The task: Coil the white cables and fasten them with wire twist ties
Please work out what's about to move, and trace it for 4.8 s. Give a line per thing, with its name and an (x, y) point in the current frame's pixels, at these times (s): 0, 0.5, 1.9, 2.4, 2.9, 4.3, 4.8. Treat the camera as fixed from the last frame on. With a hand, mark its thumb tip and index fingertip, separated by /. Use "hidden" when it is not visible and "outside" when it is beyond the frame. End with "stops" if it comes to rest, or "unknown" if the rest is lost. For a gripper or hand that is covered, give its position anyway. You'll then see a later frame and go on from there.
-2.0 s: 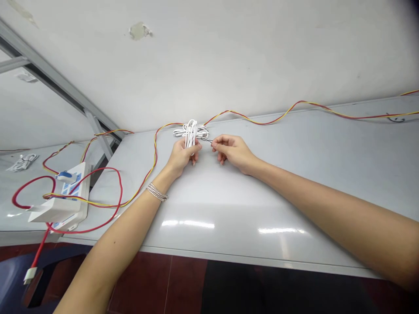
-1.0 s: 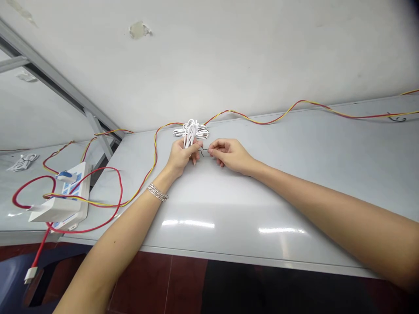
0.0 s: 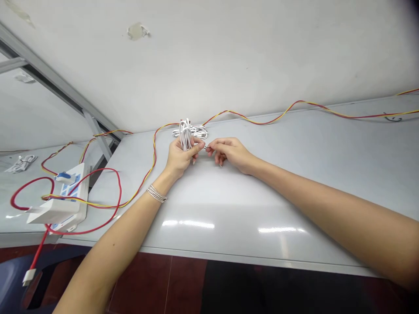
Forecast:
black wire twist tie: (206, 147) (207, 147) (206, 153) (206, 151) (207, 152) (205, 155) (204, 156)
right hand: (208, 146)/(208, 152) (207, 147)/(209, 151) (205, 156)/(210, 157) (206, 153)/(210, 155) (207, 152)/(210, 155) (210, 156)/(207, 156) (212, 154)/(207, 157)

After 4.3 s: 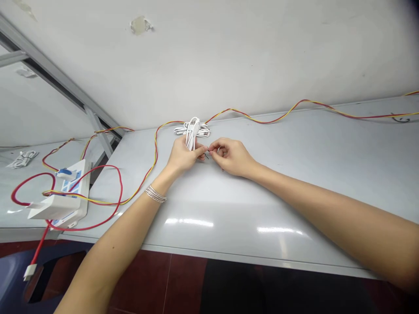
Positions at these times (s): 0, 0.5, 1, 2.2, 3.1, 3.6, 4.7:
left hand: (211, 149)/(200, 145) (212, 150)/(200, 146) (208, 139)/(199, 143) (206, 143)/(197, 144) (211, 147)/(199, 148) stops

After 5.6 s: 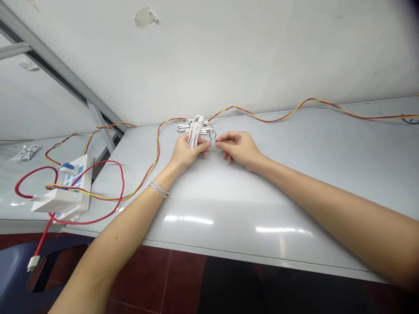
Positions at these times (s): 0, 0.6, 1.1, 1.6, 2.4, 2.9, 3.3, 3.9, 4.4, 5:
coiled white cable: (195, 132) (201, 135) (209, 138) (200, 132) (195, 132) (192, 131) (196, 133) (196, 134) (196, 134) (192, 130)

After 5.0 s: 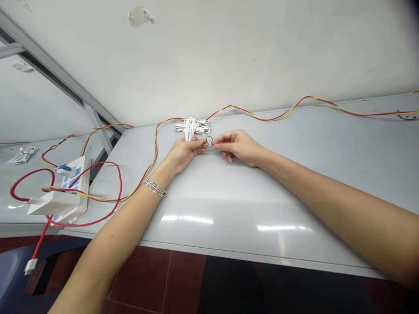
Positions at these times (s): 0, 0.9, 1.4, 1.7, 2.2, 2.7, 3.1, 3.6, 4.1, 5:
coiled white cable: (189, 130) (186, 128) (190, 129) (191, 130) (197, 132) (196, 133) (194, 132) (193, 132) (196, 132) (192, 129)
left hand: (208, 143)/(197, 144) (206, 141)/(192, 141) (204, 143)/(196, 143) (206, 144)/(195, 142) (210, 148)/(200, 146) (211, 149)/(200, 144) (209, 147)/(199, 143) (205, 146)/(199, 143) (207, 144)/(203, 145) (203, 140)/(195, 136)
right hand: (211, 149)/(213, 148) (211, 150)/(213, 150) (213, 144)/(216, 144) (211, 144)/(215, 144) (209, 144)/(211, 144) (208, 142)/(213, 143) (209, 140)/(212, 141) (211, 142)/(213, 142) (212, 144)/(213, 145) (211, 144)/(212, 139)

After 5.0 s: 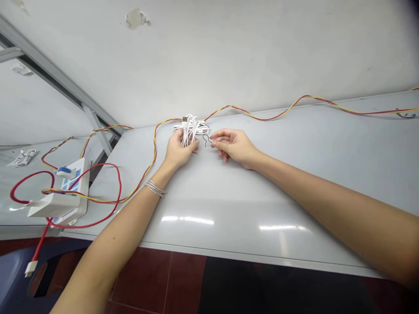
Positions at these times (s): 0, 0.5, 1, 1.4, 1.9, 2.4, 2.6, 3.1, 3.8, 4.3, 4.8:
coiled white cable: (189, 131) (199, 134) (206, 150) (202, 145) (199, 142) (195, 145) (195, 145) (195, 145) (195, 145) hidden hidden
black wire twist tie: (206, 139) (211, 135) (211, 132) (210, 134) (215, 140) (210, 142) (214, 139) (205, 163) stops
coiled white cable: (198, 131) (198, 131) (198, 131) (198, 131) (198, 131) (186, 131) (187, 125) (185, 121) (205, 133) stops
left hand: (201, 141)/(194, 136) (200, 143)/(199, 146) (206, 155)/(208, 152) (209, 152)/(206, 145) (190, 138)/(194, 132) (186, 138)/(189, 137) (184, 135)/(187, 135) (191, 132)/(191, 133) (205, 141)/(205, 141) (203, 139)/(201, 143) (207, 141)/(205, 144)
right hand: (210, 145)/(210, 140) (211, 139)/(217, 134) (212, 139)/(216, 135) (213, 140)/(214, 138) (224, 145)/(219, 144) (221, 146)/(214, 146) (222, 140)/(216, 140) (210, 149)/(209, 144) (208, 143)/(213, 142) (213, 143)/(208, 137) (212, 144)/(209, 133)

